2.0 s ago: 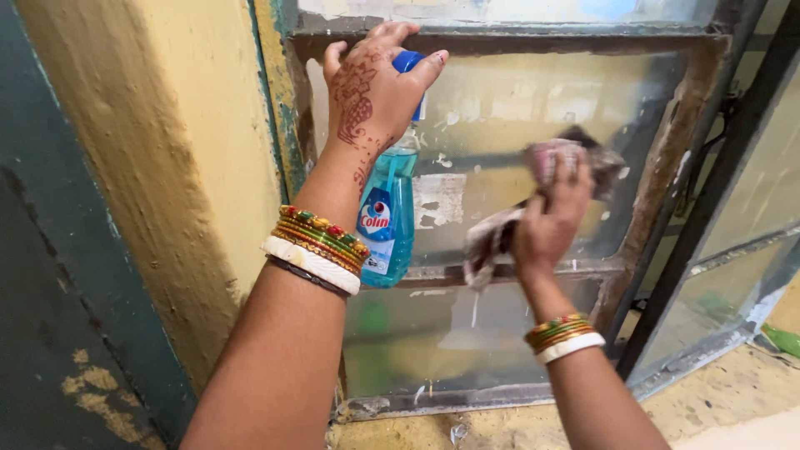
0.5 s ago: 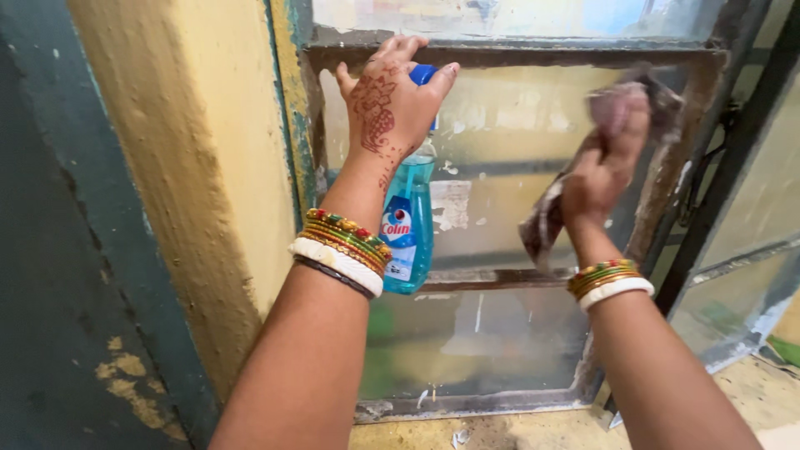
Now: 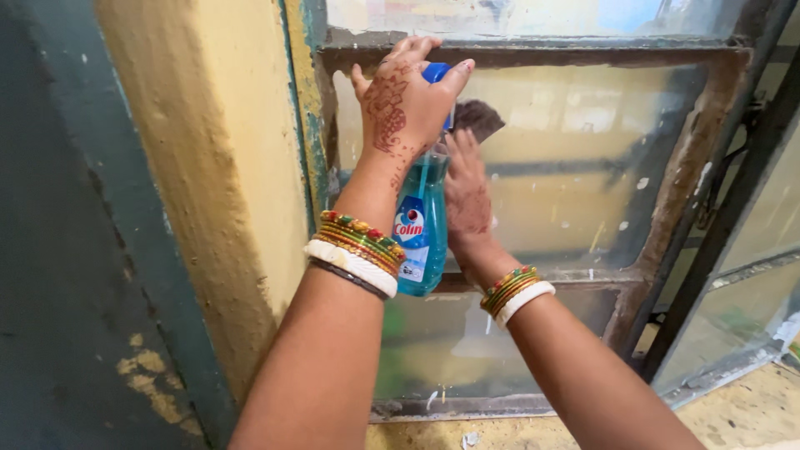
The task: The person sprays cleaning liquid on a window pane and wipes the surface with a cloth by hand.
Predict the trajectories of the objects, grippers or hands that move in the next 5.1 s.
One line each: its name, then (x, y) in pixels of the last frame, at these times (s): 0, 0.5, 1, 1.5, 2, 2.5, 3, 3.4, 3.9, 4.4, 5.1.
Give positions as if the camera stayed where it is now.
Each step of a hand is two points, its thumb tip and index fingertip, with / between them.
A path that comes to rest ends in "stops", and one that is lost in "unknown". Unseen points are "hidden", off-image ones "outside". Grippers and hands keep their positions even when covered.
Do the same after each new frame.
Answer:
dirty pinkish-grey cloth: (472, 125) (445, 267) (452, 304) (584, 301) (634, 114) (537, 138) (508, 271) (496, 179) (666, 113) (650, 215) (525, 219)
right hand: (430, 171)/(429, 137) (368, 260)/(360, 226) (417, 311)/(391, 291) (583, 307)/(560, 278) (639, 95)/(656, 55) (505, 155)/(499, 119) (449, 286)/(431, 269) (504, 220)/(471, 195) (661, 123)/(687, 69) (628, 230)/(668, 192) (497, 240)/(502, 194)

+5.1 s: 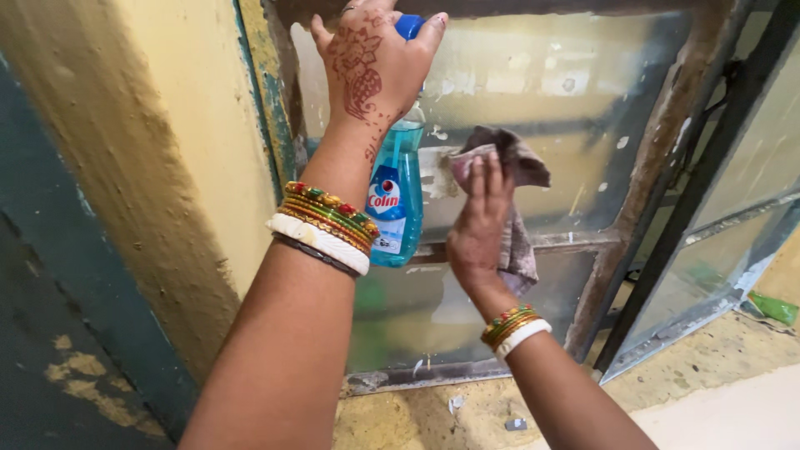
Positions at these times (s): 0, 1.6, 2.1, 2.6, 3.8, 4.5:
dirty pinkish-grey cloth: (504, 188) (463, 258) (584, 245) (568, 81) (437, 287) (591, 252)
right hand: (476, 211)/(480, 161) (463, 277)/(444, 258) (592, 235)/(596, 207) (538, 91)/(574, 30) (414, 300)/(384, 277) (591, 258)/(586, 232)

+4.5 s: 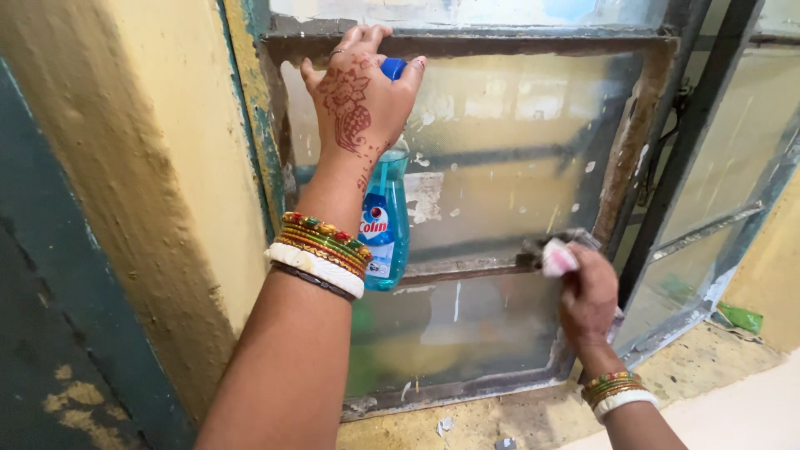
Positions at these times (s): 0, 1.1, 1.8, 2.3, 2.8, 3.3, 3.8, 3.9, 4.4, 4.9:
dirty pinkish-grey cloth: (569, 265) (591, 108) (579, 232) (589, 171) (529, 119) (434, 187) (419, 258) (417, 274) (403, 309) (519, 305)
left hand: (415, 62)/(388, 31) (413, 67)/(387, 44) (419, 67)/(394, 57) (418, 65)/(391, 52) (414, 59)/(381, 25) (414, 55)/(386, 30) (416, 60)/(382, 25) (416, 61)/(382, 26) (411, 61)/(384, 26) (421, 57)/(393, 29)
right hand: (569, 271)/(563, 247) (611, 90)/(610, 54) (590, 232)/(609, 195) (617, 157)/(638, 115) (541, 108)/(551, 67) (357, 180)/(349, 142) (347, 261)/(335, 230) (332, 270)/(320, 240) (357, 331)/(332, 317) (511, 315)/(482, 294)

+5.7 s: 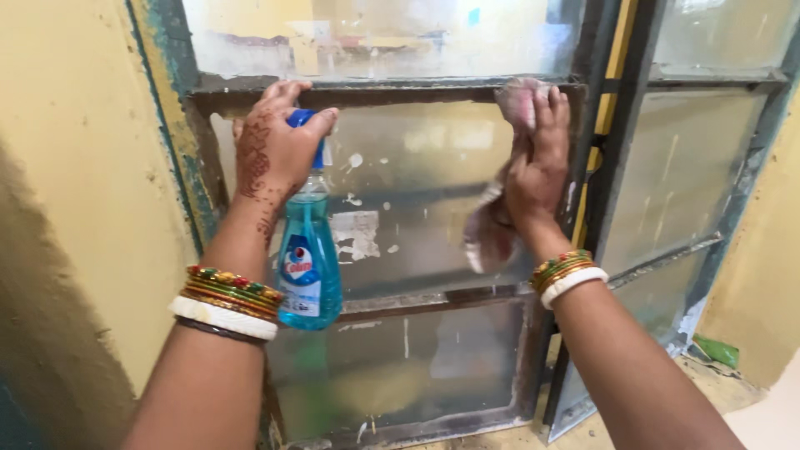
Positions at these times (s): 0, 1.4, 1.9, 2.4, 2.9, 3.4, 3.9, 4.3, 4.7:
blue Colin spray bottle: (306, 236) (280, 214) (269, 225) (272, 208) (285, 207) (280, 202) stops
dirty pinkish-grey cloth: (512, 156) (384, 151) (359, 199) (335, 246) (448, 154) (502, 161) (348, 165) (273, 313) (324, 308)
left hand: (332, 114)/(307, 88) (289, 61)/(279, 82) (273, 47)/(254, 35) (267, 57)/(251, 72) (299, 78)/(288, 99) (294, 71)/(301, 90) (297, 72)/(294, 92) (295, 74)/(292, 87) (300, 79)/(280, 77)
right hand: (529, 138)/(532, 94) (394, 143)/(387, 108) (255, 259)/(240, 231) (291, 245)/(272, 210) (459, 132)/(442, 105) (531, 153)/(552, 103) (366, 166)/(352, 121) (262, 261)/(246, 235) (300, 297)/(279, 281)

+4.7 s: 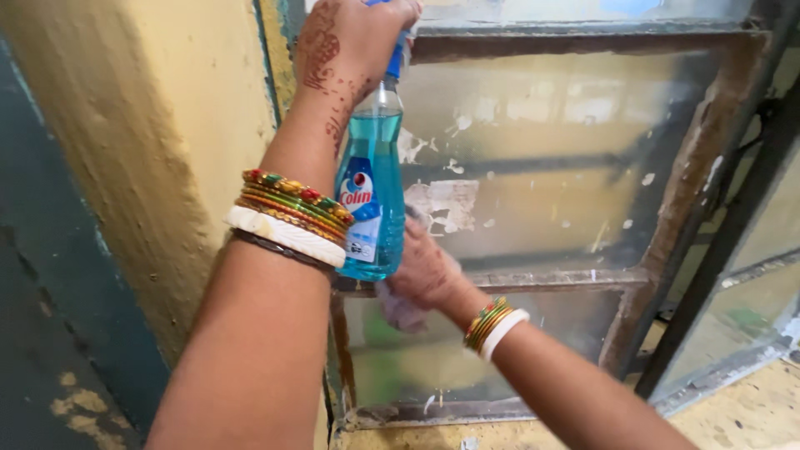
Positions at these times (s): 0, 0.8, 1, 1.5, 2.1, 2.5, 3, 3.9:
dirty pinkish-grey cloth: (405, 278) (636, 177) (607, 168) (427, 125) (365, 298) (400, 279) (554, 288) (684, 131)
right hand: (381, 264)/(359, 245) (659, 172)/(689, 126) (623, 164)/(650, 110) (373, 162)/(358, 133) (345, 261)/(328, 240) (400, 322)/(375, 299) (553, 329)/(545, 291) (694, 119)/(722, 59)

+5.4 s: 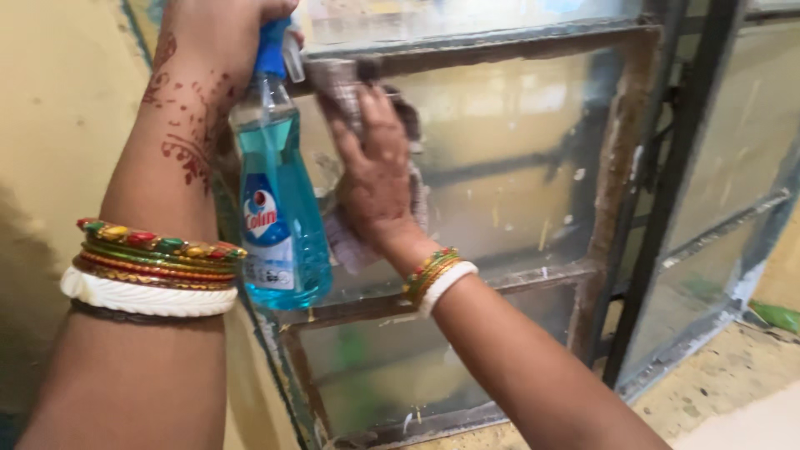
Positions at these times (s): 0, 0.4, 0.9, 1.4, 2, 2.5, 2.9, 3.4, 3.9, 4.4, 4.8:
blue Colin spray bottle: (275, 171) (269, 180) (278, 193) (278, 192) (274, 185) (268, 191) (271, 164) (296, 124) (265, 143) (267, 194) (293, 223)
dirty pinkish-grey cloth: (366, 138) (325, 167) (331, 268) (335, 297) (503, 122) (547, 128) (351, 141) (370, 147) (340, 296) (371, 154) (469, 114)
left hand: (287, 6)/(284, 18) (273, 0)/(278, 21) (286, 47)/(284, 79) (282, 45)/(255, 66) (277, 26)/(245, 46) (280, 25)/(234, 32) outside/(265, 26) outside outside (269, 47)/(274, 53) (340, 51)/(332, 82)
right hand: (355, 151)/(331, 106) (252, 207)/(249, 160) (267, 282)/(254, 255) (317, 304)/(293, 287) (507, 128)/(495, 92) (552, 138)/(579, 77) (345, 145)/(312, 111) (294, 168)/(299, 108) (311, 287)/(275, 260) (380, 159)/(360, 130) (478, 118)/(461, 82)

